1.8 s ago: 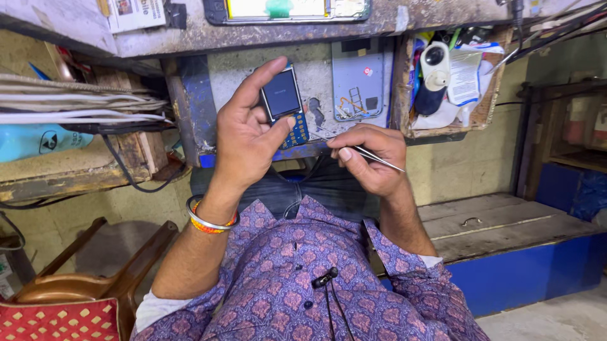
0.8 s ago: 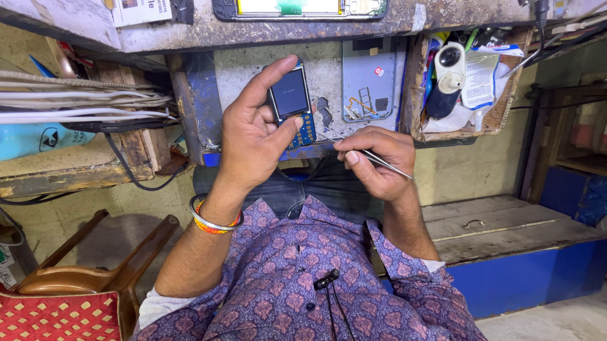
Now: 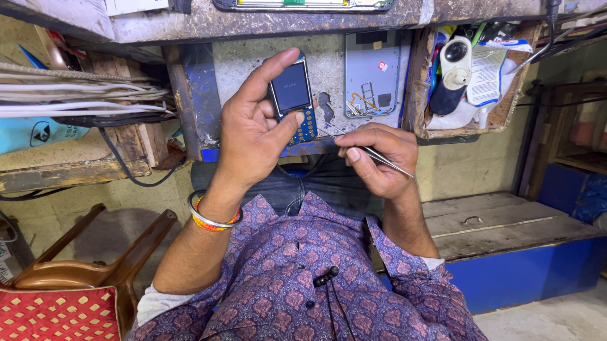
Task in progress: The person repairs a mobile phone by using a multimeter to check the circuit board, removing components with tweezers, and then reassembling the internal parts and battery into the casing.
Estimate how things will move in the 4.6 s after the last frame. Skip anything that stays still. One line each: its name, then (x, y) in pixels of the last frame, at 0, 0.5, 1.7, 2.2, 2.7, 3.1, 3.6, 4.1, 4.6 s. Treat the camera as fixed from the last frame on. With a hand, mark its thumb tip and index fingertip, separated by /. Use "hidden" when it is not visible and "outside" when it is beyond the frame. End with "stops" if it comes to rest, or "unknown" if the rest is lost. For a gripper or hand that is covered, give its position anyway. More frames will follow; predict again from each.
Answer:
metal tweezers: (368, 152) (354, 143) (346, 163) (346, 162) (349, 162) (389, 165) (382, 160) stops
right hand: (349, 147)/(341, 138) (342, 140)/(340, 122) (325, 146)/(336, 144) (325, 145)/(335, 143) (329, 146)/(339, 144) (393, 154)/(373, 162) (374, 148)/(362, 161) stops

